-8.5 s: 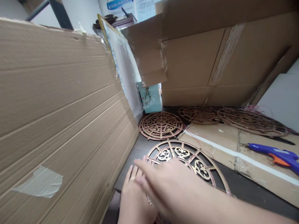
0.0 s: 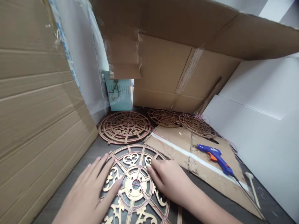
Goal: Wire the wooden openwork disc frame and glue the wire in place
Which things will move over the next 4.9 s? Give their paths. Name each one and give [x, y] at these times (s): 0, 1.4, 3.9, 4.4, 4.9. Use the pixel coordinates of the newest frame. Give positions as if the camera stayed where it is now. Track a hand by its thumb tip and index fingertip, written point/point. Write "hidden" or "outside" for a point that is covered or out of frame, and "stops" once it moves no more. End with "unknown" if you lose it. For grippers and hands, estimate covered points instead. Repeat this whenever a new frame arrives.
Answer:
thin pale stick: hidden [134, 204] hidden hidden [190, 173]
left hand: [118, 184]/[115, 159] [116, 183]/[115, 160] [100, 188]/[96, 169] stops
right hand: [150, 169]/[155, 177] [120, 216]/outside unknown

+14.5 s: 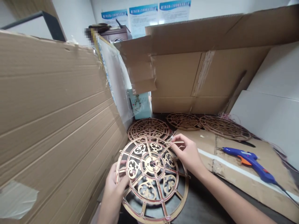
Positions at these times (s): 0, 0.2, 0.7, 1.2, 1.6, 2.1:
thin pale stick: [177, 142] [172, 146] [167, 149] [168, 150] stops
right hand: [170, 143]/[172, 145] [168, 148]/[168, 149] [163, 150]/[162, 155] [164, 150]/[163, 155] [163, 150]/[163, 157] [162, 152]/[162, 157]

